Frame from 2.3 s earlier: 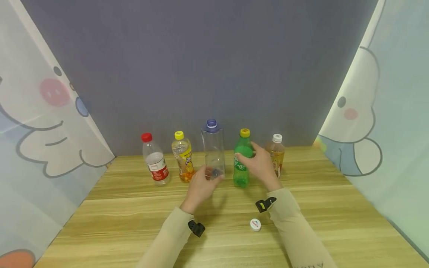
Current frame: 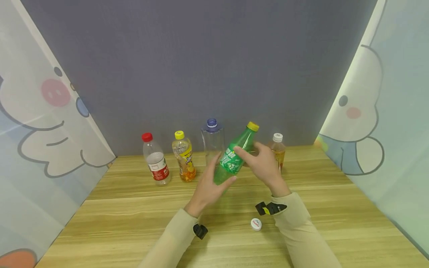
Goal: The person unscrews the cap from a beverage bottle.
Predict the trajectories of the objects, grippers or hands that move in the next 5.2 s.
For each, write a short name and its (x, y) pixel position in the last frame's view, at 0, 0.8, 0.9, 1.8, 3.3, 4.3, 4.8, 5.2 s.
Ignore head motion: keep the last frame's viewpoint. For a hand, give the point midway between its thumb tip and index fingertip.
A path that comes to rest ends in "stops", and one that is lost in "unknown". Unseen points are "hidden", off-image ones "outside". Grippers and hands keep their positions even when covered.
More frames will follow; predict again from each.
green Sprite bottle: (233, 159) (231, 160) (230, 161) (228, 161) (230, 167) (230, 168) stops
left hand: (227, 166) (230, 169) (229, 170) (224, 173) (222, 174) stops
right hand: (238, 149) (236, 150) (236, 150) (251, 143) (263, 150) (263, 151) (261, 151) (260, 153)

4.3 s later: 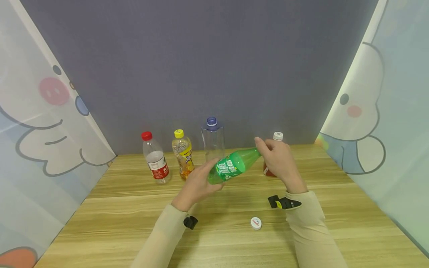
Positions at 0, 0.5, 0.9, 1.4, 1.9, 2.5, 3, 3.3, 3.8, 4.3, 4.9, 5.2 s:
green Sprite bottle: (229, 167) (229, 167) (228, 169) (228, 169) (228, 169) (227, 169) (227, 168) (227, 170) (228, 173) (228, 176) (228, 178) (226, 173)
left hand: (222, 174) (222, 174) (221, 175) (223, 176) (220, 175) (219, 175) (220, 176) (220, 177) (222, 182) (224, 185) (224, 189) (220, 183)
right hand: (263, 150) (261, 150) (260, 152) (257, 150) (260, 155) (259, 153) (257, 151) (256, 152) (255, 151) (256, 151) (255, 152) (251, 146)

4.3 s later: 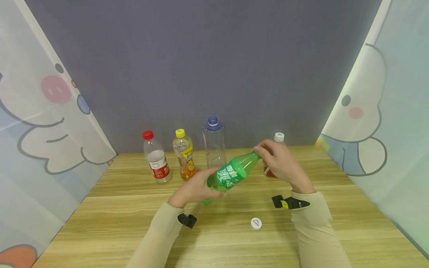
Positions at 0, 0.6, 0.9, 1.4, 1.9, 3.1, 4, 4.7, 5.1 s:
left hand: (225, 185) (225, 189) (221, 183) (222, 179) (222, 182) (225, 197) (223, 193) (218, 189) (220, 189)

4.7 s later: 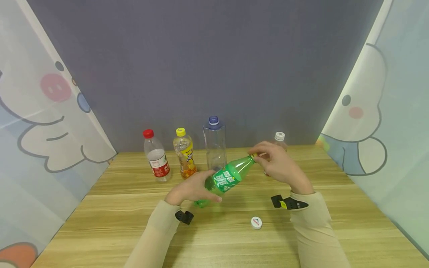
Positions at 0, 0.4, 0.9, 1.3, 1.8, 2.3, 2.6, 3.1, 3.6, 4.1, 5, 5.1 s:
right hand: (253, 157) (251, 151) (259, 147) (254, 154) (252, 157) (252, 157) (253, 148) (253, 154) (252, 156) (253, 157) (253, 154) (252, 154)

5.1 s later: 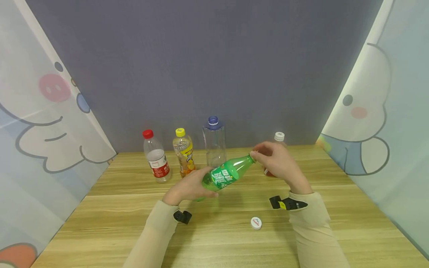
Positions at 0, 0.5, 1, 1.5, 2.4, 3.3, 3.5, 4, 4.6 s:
green Sprite bottle: (223, 176) (222, 176) (222, 176) (222, 176) (222, 176) (222, 175) (221, 175) (219, 172) (218, 168)

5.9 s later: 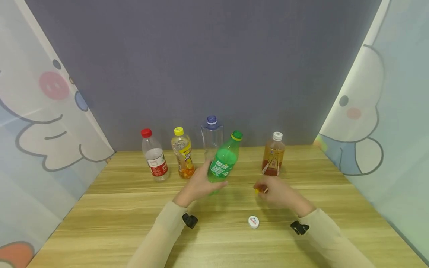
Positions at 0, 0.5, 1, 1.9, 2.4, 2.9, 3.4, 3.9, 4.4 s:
green Sprite bottle: (222, 166) (225, 165) (235, 162) (244, 153) (245, 152) (243, 151) stops
yellow bottle cap: (257, 191) (263, 205) (266, 212) (266, 218) (268, 219) stops
left hand: (223, 173) (227, 172) (236, 171) (247, 164) (247, 162) stops
right hand: (258, 195) (264, 212) (268, 221) (267, 228) (267, 229) (274, 201) (278, 168) (283, 144) (280, 138)

